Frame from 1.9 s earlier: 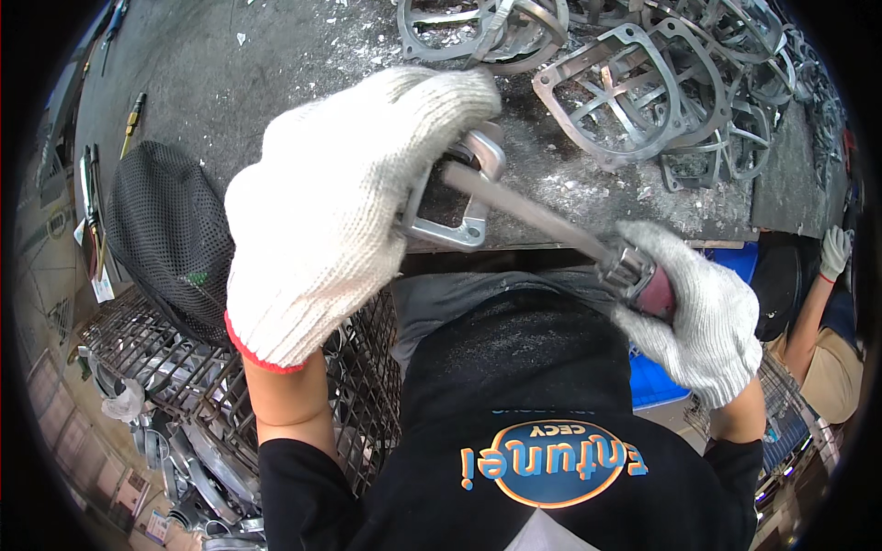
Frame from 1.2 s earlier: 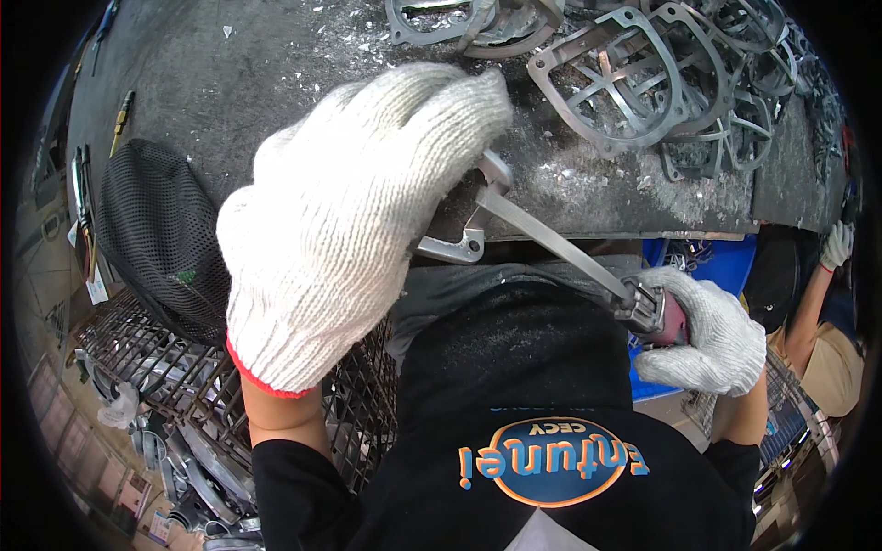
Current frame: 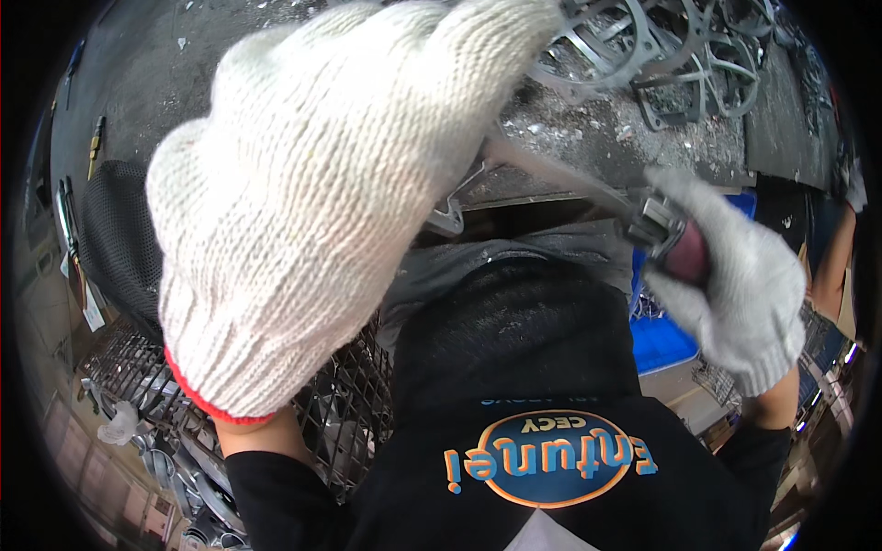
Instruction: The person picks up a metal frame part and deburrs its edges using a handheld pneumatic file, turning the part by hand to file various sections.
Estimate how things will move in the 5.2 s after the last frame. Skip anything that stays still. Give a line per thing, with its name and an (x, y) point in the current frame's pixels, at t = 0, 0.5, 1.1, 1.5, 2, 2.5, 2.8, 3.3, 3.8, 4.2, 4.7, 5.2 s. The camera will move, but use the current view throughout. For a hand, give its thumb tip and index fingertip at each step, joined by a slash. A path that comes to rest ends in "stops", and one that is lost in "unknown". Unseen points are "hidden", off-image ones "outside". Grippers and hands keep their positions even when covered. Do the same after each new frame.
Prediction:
red pneumatic file: (661, 231) (652, 184) (599, 272) (641, 262) (637, 295) (581, 291) (575, 298) (606, 255) (635, 220) (661, 204) (692, 196) (704, 210)
ribbed metal frame part: (462, 193) (477, 180) (439, 183) (387, 181) (337, 162) (385, 178) (418, 199) (159, 112) (107, 79) (103, 91) stops
ribbed metal frame part: outside outside outside outside outside outside outside outside outside outside outside (406, 124)
left hand: (403, 156)/(480, 73) (409, 155)/(478, 72) (402, 161)/(459, 60) (337, 227)/(326, 101) (410, 212)/(331, 176) (418, 233)/(377, 218) (419, 231)/(393, 219) (187, 140)/(128, 159) (126, 61)/(86, 95) (448, 12)/outside outside (320, 112)/(323, 102)
right hand: (667, 285)/(658, 181) (672, 250)/(660, 152) (596, 345)/(595, 252) (611, 354)/(638, 237) (610, 378)/(619, 264) (586, 366)/(577, 263) (586, 378)/(567, 277) (592, 349)/(598, 234) (604, 291)/(638, 195) (621, 266)/(672, 180) (648, 250)/(703, 175) (658, 263)/(707, 185)

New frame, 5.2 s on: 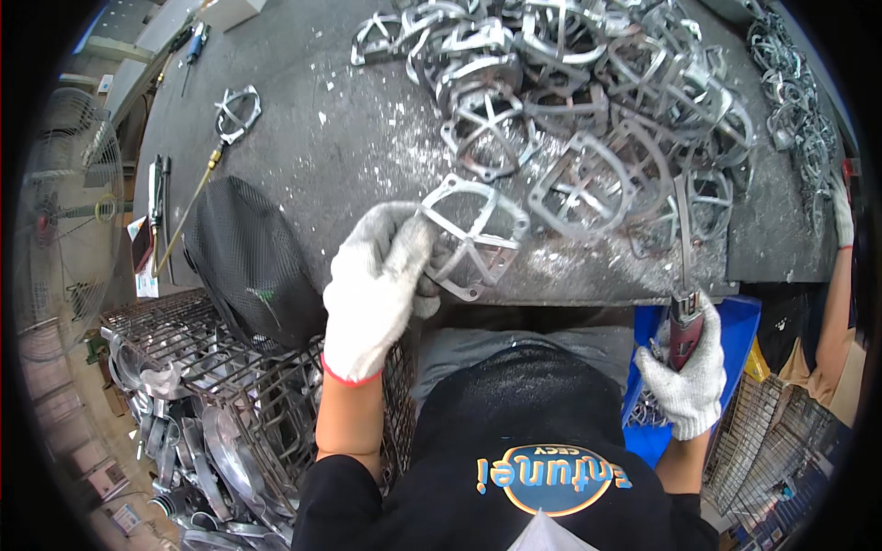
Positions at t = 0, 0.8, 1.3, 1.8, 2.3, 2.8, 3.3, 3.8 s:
red pneumatic file: (684, 311) (583, 345) (572, 331) (571, 361) (565, 369) (560, 350) (571, 345) (590, 339)
ribbed metal frame part: (473, 237) (470, 255) (475, 253) (473, 260) (481, 263) (479, 255) (478, 265) (470, 282)
left hand: (425, 218)/(421, 207) (474, 305)/(442, 203) (473, 305)/(448, 201) (476, 301)/(451, 216) (481, 297)/(447, 218) (469, 289)/(454, 201) (473, 290)/(444, 213) (479, 307)/(465, 228)
right hand: (642, 355)/(689, 291) (578, 383)/(584, 315) (577, 377)/(584, 312) (568, 403)/(578, 344) (557, 419)/(568, 377) (556, 393)/(569, 332) (573, 387)/(579, 322) (591, 393)/(596, 320)

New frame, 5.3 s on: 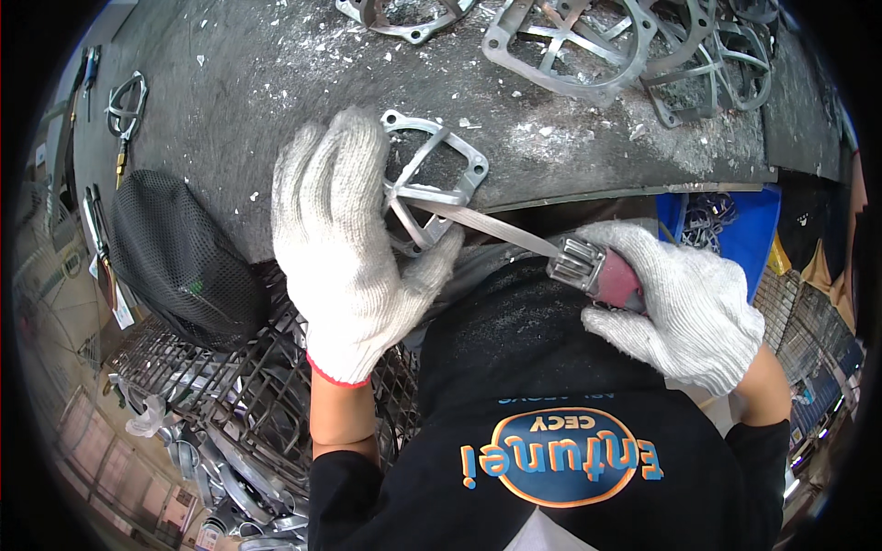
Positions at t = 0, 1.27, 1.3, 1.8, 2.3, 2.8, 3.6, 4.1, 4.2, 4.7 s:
red pneumatic file: (584, 266) (589, 265) (584, 266) (594, 261) (577, 307) (582, 295) (660, 216) (634, 288) (622, 286) (581, 246)
ribbed metal frame part: (427, 179) (412, 182) (411, 183) (411, 179) (454, 186) (429, 161) (452, 143) (405, 162) (419, 165) (410, 170)
left hand: (429, 231)/(376, 122) (451, 211)/(356, 123) (451, 211)/(359, 124) (444, 205)/(353, 122) (473, 218)/(393, 134) (443, 184)/(352, 97) (417, 157)/(474, 14) (402, 203)/(375, 125) (416, 207)/(382, 146) (407, 206)/(381, 109)
right hand: (590, 319)/(597, 237) (595, 320)/(598, 241) (599, 316)/(600, 238) (590, 322)/(604, 237) (572, 381)/(583, 310) (576, 371)/(591, 286) (690, 277)/(679, 175) (631, 344)/(636, 257) (621, 347)/(626, 255) (591, 293)/(594, 210)

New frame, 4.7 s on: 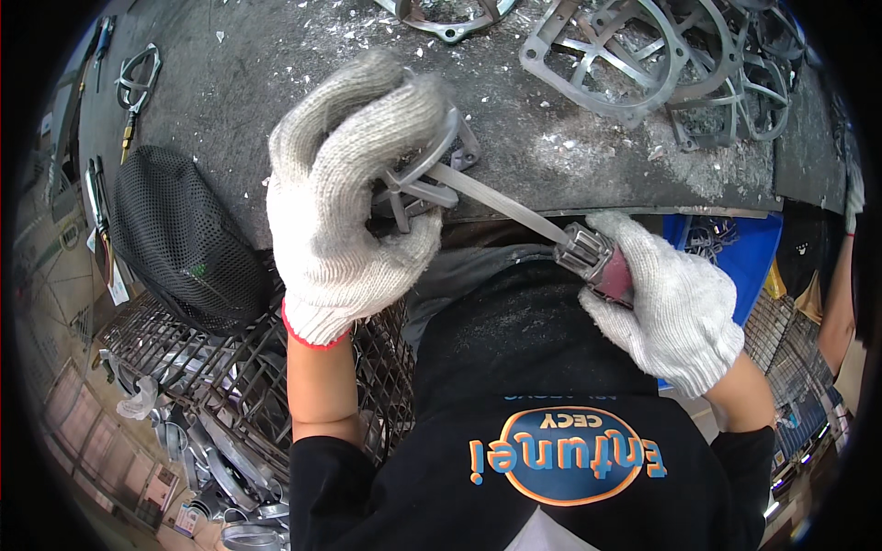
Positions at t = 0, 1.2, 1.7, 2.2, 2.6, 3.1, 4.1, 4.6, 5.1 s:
red pneumatic file: (588, 256) (567, 275) (586, 281) (566, 292) (579, 280) (614, 287) (610, 242) (615, 278) (633, 260)
ribbed metal frame part: (430, 168) (437, 159) (421, 175) (422, 179) (421, 178) (409, 198) (461, 205) (436, 198) (449, 177)
left hand: (422, 203)/(407, 104) (422, 194)/(406, 80) (430, 208)/(389, 102) (434, 211)/(392, 110) (440, 219)/(386, 109) (434, 221)/(374, 142) (430, 230)/(452, 126) (417, 240)/(419, 116) (424, 247)/(486, 80)
right hand: (594, 303)/(604, 222) (570, 358)/(578, 267) (588, 340)/(592, 276) (565, 358)/(568, 302) (576, 330)/(583, 253) (604, 348)/(616, 267) (620, 284)/(633, 225) (607, 331)/(630, 259) (658, 313)/(667, 232)

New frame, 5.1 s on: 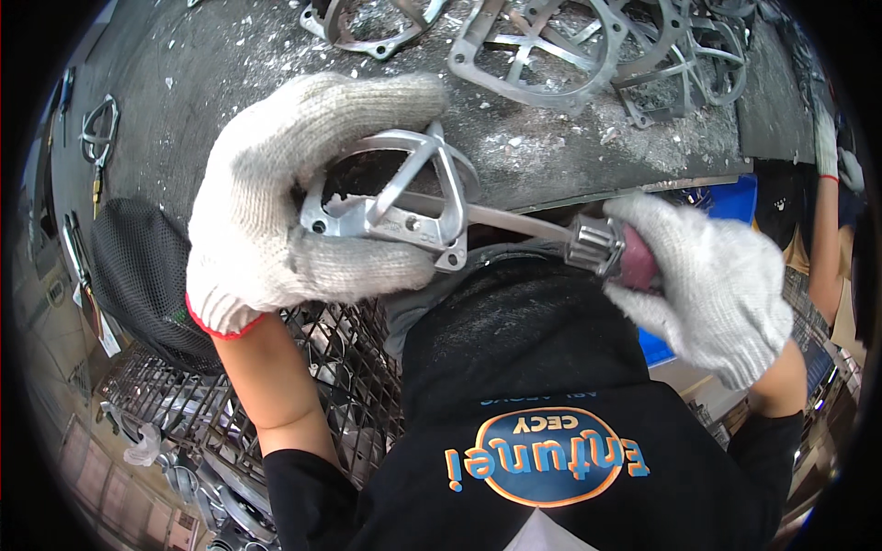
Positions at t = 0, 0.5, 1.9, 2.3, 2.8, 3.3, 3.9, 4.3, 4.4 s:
red pneumatic file: (601, 247) (611, 231) (630, 249) (574, 286) (560, 286) (554, 259) (575, 208) (582, 199) (585, 213)
ribbed metal frame part: (395, 197) (412, 194) (353, 155) (414, 202) (441, 187) (406, 179) (419, 170) (416, 179) (424, 185)
left hand: (383, 269)/(418, 94) (392, 258)/(464, 97) (396, 200)/(339, 142) (401, 221)/(340, 118) (420, 225)/(401, 110) (384, 213)/(443, 86) (367, 174)/(465, 92) (355, 170)/(443, 101) (369, 181)/(448, 111)
right hand: (634, 296)/(631, 214) (659, 281)/(649, 186) (625, 299)/(634, 219) (584, 342)/(584, 257) (574, 349)/(575, 260) (560, 326)/(571, 256) (587, 252)/(607, 197) (607, 253)/(616, 184) (610, 268)/(618, 197)

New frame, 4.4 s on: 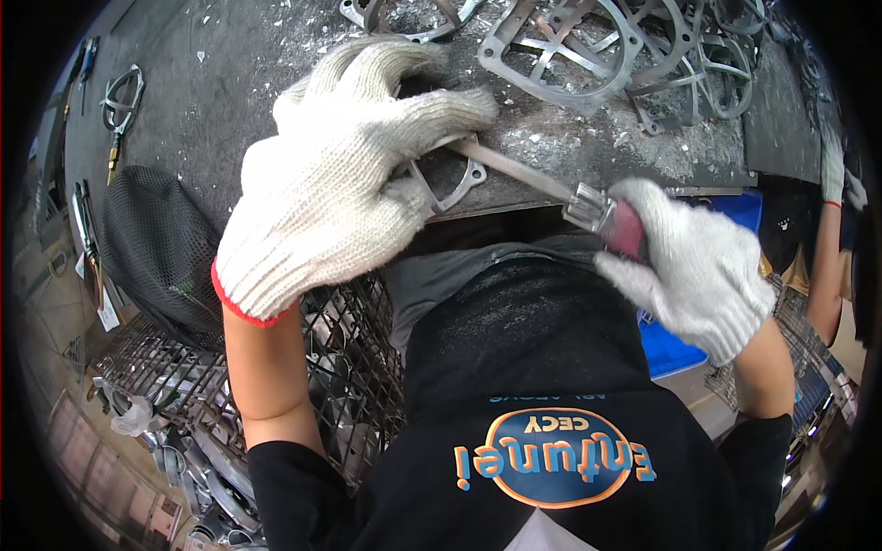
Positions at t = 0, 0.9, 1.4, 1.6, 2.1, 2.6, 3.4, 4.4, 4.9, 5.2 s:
red pneumatic file: (595, 214) (598, 256) (591, 255) (590, 248) (628, 172) (618, 229) (628, 258) (546, 275) (558, 256) (592, 201)
ribbed metal frame part: (446, 171) (418, 163) (422, 205) (426, 134) (492, 130) (482, 133) (388, 161) (414, 193) (419, 174) (416, 159)
left hand: (393, 163)/(474, 103) (391, 240)/(456, 164) (435, 263)/(437, 111) (386, 111)/(347, 34) (498, 105)/(517, 63) (482, 177)/(513, 86) (402, 202)/(380, 133) (372, 208)/(368, 144) (382, 178)/(422, 90) (371, 160)/(456, 81)
right hand: (618, 269)/(628, 200) (594, 310)/(611, 240) (593, 319)/(601, 252) (593, 316)/(601, 252) (656, 229)/(664, 144) (645, 280)/(651, 213) (621, 314)/(632, 230) (566, 340)/(552, 251) (559, 315)/(566, 239) (614, 250)/(616, 175)

